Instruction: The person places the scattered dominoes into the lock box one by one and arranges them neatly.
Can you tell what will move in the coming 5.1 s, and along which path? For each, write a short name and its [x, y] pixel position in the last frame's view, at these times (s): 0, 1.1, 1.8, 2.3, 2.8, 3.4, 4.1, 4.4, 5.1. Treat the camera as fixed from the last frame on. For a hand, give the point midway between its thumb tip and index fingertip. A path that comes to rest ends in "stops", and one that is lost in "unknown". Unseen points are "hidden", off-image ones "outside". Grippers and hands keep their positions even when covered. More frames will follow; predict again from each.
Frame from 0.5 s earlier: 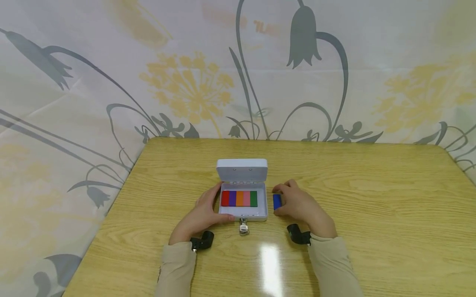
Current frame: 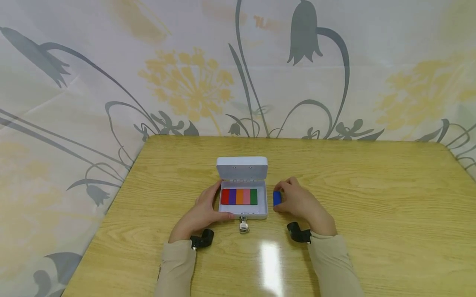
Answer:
blue domino: [277, 198] [275, 194] [275, 190] [274, 188] [272, 187] [266, 190] [262, 192] stops
right hand: [276, 199] [273, 194] [274, 190] [273, 189] [271, 187] [264, 191] [259, 194] stops

